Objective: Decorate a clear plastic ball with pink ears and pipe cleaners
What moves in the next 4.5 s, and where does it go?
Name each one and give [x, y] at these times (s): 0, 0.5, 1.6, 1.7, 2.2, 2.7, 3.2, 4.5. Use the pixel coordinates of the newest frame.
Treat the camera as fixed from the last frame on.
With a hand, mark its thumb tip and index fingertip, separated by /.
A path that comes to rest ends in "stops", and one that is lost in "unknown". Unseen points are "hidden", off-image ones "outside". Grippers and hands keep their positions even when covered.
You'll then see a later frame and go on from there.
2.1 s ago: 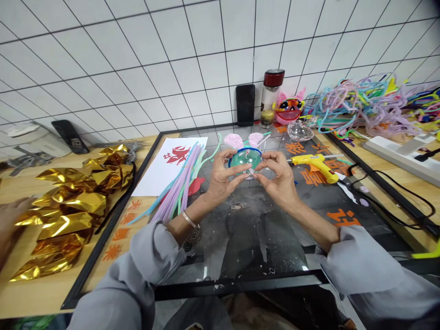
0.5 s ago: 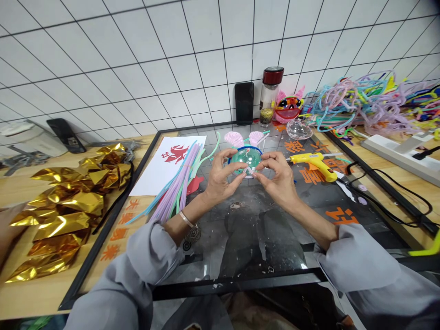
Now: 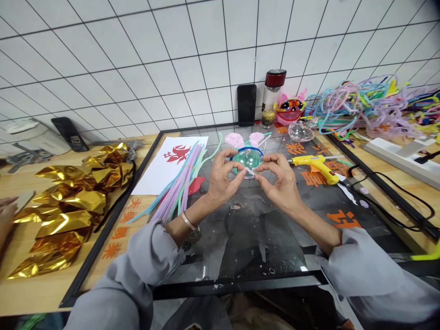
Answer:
left hand: [244, 170]/[243, 171] [252, 174]/[250, 175] [252, 174]/[253, 178] [251, 174]/[252, 179] [249, 170]/[250, 175] [244, 166]/[246, 169] [246, 170]/[239, 152] [247, 170]/[242, 160]

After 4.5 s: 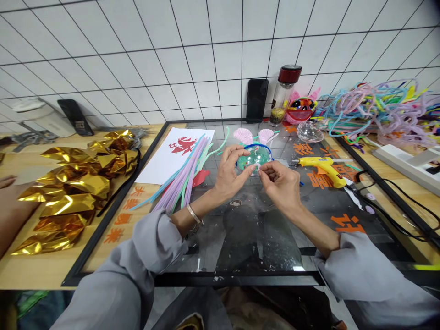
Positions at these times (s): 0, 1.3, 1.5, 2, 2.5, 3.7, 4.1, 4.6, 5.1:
short pale lilac pipe cleaner piece: [257, 167] [260, 175] [260, 176] [259, 175] [259, 171] [258, 168] stops
left hand: [254, 166]/[250, 156] [262, 169]/[257, 177] [263, 168]/[257, 177] [262, 167]/[256, 176] [260, 165]/[255, 172] [256, 167]/[253, 174] [253, 163]/[249, 166] [252, 162]/[251, 149] [254, 166]/[252, 149]
right hand: [261, 172]/[259, 174] [264, 173]/[265, 183] [264, 174]/[266, 185] [265, 176]/[266, 186] [264, 174]/[267, 184] [262, 171]/[261, 178] stops

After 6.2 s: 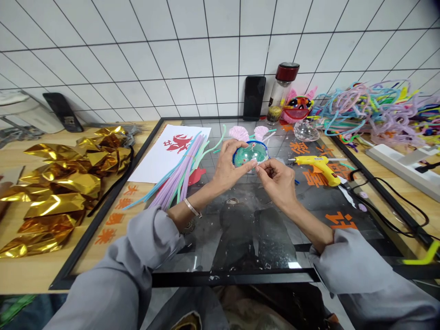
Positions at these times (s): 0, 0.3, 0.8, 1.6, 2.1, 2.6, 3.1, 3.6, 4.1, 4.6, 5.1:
left hand: [255, 162]/[248, 149] [253, 162]/[247, 148] [253, 161]/[247, 148] [255, 161]/[247, 147] [254, 161]/[247, 148] [255, 160]/[246, 147] [251, 161]/[247, 154] [248, 162]/[247, 163] [250, 161]/[247, 165] [254, 165]/[252, 169] [256, 164]/[253, 173]
right hand: [258, 167]/[262, 175] [267, 164]/[267, 168] [259, 172]/[257, 174] [259, 168]/[259, 178] [259, 171]/[258, 176] [255, 162]/[263, 162] [259, 164]/[262, 162] [256, 165]/[258, 165] [257, 165]/[257, 166] [259, 166]/[258, 172] [260, 165]/[264, 174]

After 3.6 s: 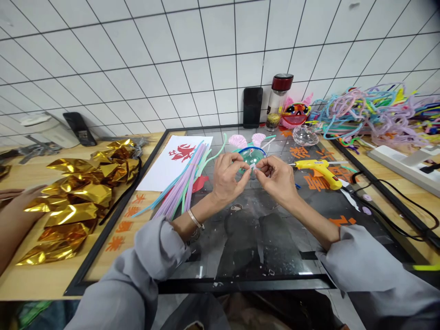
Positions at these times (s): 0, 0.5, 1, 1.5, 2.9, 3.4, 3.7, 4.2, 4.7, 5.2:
short pale lilac pipe cleaner piece: [253, 168] [254, 170] [257, 171] stops
left hand: [249, 168]/[247, 169] [250, 167]/[248, 171] [254, 171]/[252, 175] [256, 170]/[254, 179] [256, 176]/[251, 188] [255, 174]/[251, 186] [255, 174]/[255, 179] [255, 170]/[252, 181] stops
right hand: [257, 171]/[258, 171] [257, 171]/[257, 172] [259, 172]/[258, 178] [260, 171]/[264, 180] [259, 172]/[264, 183] [259, 171]/[262, 181] [259, 175]/[262, 186] stops

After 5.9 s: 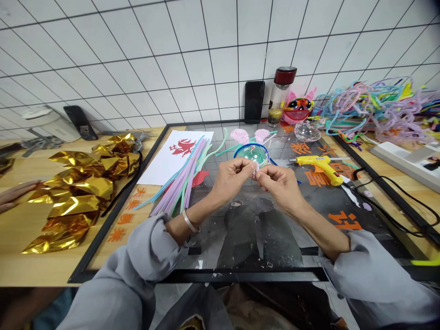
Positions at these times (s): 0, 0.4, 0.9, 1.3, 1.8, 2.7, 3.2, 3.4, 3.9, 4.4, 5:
left hand: [257, 164]/[253, 177] [256, 161]/[249, 176] [259, 163]/[253, 174] [258, 163]/[252, 172] [260, 174]/[257, 178] [258, 176]/[257, 179] [259, 175]/[257, 182] [259, 175]/[254, 186] [255, 177]/[253, 185] [256, 177]/[255, 180] [253, 176]/[255, 181]
right hand: [255, 175]/[260, 185] [257, 175]/[256, 183] [258, 172]/[257, 180] [259, 172]/[260, 180] [264, 168]/[261, 174] [267, 172]/[266, 180] [266, 173]/[267, 182] [265, 174]/[267, 183] [266, 172]/[265, 180] stops

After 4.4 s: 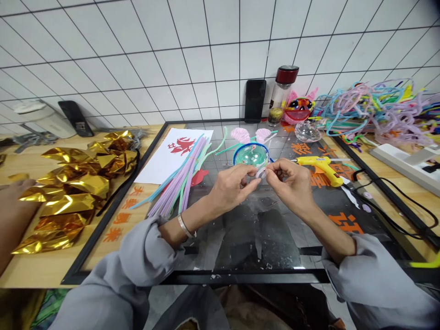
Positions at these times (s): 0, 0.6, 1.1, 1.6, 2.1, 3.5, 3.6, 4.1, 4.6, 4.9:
left hand: [256, 178]/[256, 180] [254, 176]/[256, 181] [257, 174]/[257, 175] [262, 174]/[257, 182] [266, 174]/[258, 183] [260, 180]/[255, 188] [261, 179]/[257, 188] [258, 177]/[255, 184] [261, 180]/[258, 189] [260, 179]/[257, 188]

